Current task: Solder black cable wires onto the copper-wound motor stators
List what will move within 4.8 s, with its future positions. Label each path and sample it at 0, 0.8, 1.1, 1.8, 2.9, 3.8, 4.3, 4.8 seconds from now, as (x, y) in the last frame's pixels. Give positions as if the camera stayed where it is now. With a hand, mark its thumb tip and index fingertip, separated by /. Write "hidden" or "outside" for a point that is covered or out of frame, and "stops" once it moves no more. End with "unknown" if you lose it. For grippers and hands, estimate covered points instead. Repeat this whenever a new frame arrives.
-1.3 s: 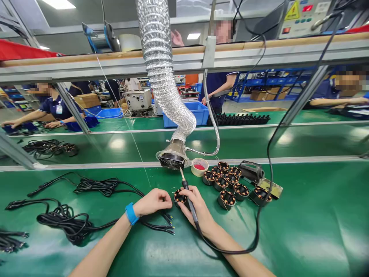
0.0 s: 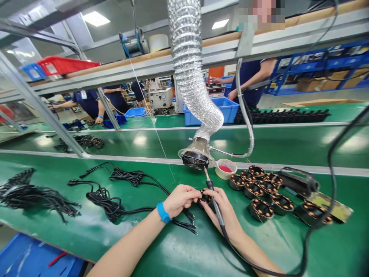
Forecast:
soldering iron: (216, 206) (216, 206) (214, 200) hidden (207, 198) (201, 203) (205, 205) (208, 204)
bundled black cable: (108, 204) (106, 203) (104, 203) (94, 207) (104, 203) (105, 204) (107, 204) (109, 204)
left hand: (203, 194)/(200, 199) (185, 216)/(184, 211) (188, 225)/(184, 217) (186, 199)/(191, 193) (191, 190)/(185, 201) (196, 207)/(196, 209) (199, 205)/(192, 210) (197, 198)/(193, 204)

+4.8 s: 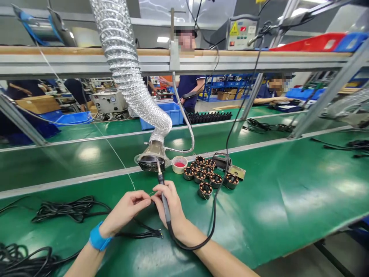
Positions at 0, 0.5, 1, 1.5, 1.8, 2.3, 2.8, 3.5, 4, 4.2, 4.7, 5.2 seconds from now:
soldering iron: (164, 200) (173, 195) (177, 198) (177, 196) (178, 196) (178, 196) (178, 196) (173, 198) (156, 198) (155, 198) (156, 200) (158, 202)
bundled black cable: (20, 263) (13, 265) (15, 262) (14, 263) (15, 263) (15, 264) (14, 264) (12, 265) hidden hidden hidden hidden
left hand: (154, 199)/(151, 207) (148, 193)/(146, 197) (147, 195)/(143, 199) (146, 195)/(144, 198) (146, 195)/(143, 198) (146, 195)/(143, 198) (146, 194)/(144, 198) (146, 194)/(144, 198) (153, 195)/(150, 202) (153, 196)/(151, 201) (154, 197)/(146, 206) (150, 195)/(146, 203)
right hand: (156, 197)/(153, 190) (164, 187)/(159, 182) (165, 191)/(159, 197) (164, 190)/(158, 195) (165, 190)/(159, 195) (165, 191)/(158, 195) (165, 190)/(159, 195) (161, 190)/(155, 191) (152, 197)/(143, 187) (153, 199)/(143, 189) (154, 203)/(145, 190) (155, 199)/(146, 190)

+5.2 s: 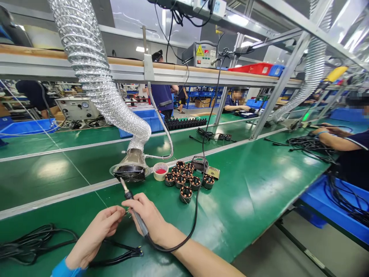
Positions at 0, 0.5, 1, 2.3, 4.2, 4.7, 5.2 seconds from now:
soldering iron: (136, 213) (161, 203) (156, 206) (157, 205) (134, 217) (139, 216) (144, 214)
right hand: (133, 211)/(123, 203) (146, 199)/(140, 206) (142, 203)/(135, 212) (143, 201)/(137, 207) (129, 225)/(122, 208) unknown

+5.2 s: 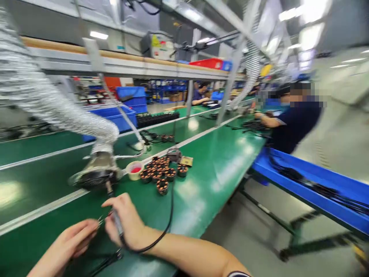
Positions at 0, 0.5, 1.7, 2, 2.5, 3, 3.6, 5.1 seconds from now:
soldering iron: (116, 217) (122, 217) (133, 217) (134, 217) (125, 221) (126, 222) (108, 223) (112, 218)
right hand: (107, 225)/(101, 207) (112, 212)/(105, 209) (118, 215)/(113, 223) (119, 214)/(113, 221) (114, 217)/(105, 221) (113, 218)/(104, 222) (104, 219)/(90, 211) (105, 227)/(98, 214)

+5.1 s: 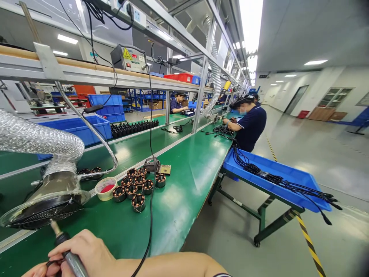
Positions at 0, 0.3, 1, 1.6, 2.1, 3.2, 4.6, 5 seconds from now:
soldering iron: (70, 256) (76, 257) (133, 205) (89, 248) (99, 232) (89, 246) stops
copper-wound motor stator: hidden (50, 254) (42, 241) stops
copper-wound motor stator: (138, 202) (138, 202) (137, 194) (98, 233) (86, 246) (88, 241) (91, 245) (92, 243)
right hand: (59, 272)/(48, 256) (64, 263)/(53, 247) (125, 203)/(122, 195) (86, 249)/(67, 255) (83, 250)/(81, 230) (81, 254)/(66, 243) (79, 256)/(69, 247) (77, 257)/(70, 246)

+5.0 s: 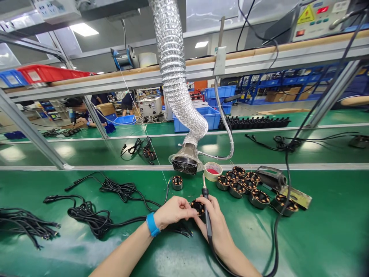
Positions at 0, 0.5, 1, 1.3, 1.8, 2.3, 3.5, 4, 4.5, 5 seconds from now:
soldering iron: (207, 212) (207, 211) (209, 212) (211, 215) (207, 210) (201, 204) hidden hidden (204, 211) (200, 205)
copper-wound motor stator: (198, 209) (199, 208) (199, 208) (198, 208) (195, 206) (193, 203) hidden hidden hidden (190, 203)
left hand: (199, 210)/(191, 214) (195, 205)/(192, 216) (188, 198)/(185, 212) (180, 225)/(180, 220) (183, 211)/(181, 210) (184, 199)/(185, 200) unknown
right hand: (198, 212)/(196, 201) (198, 211)/(197, 200) (198, 212)/(198, 201) (198, 214)/(199, 201) (196, 211)/(196, 199) (190, 200)/(189, 192) unknown

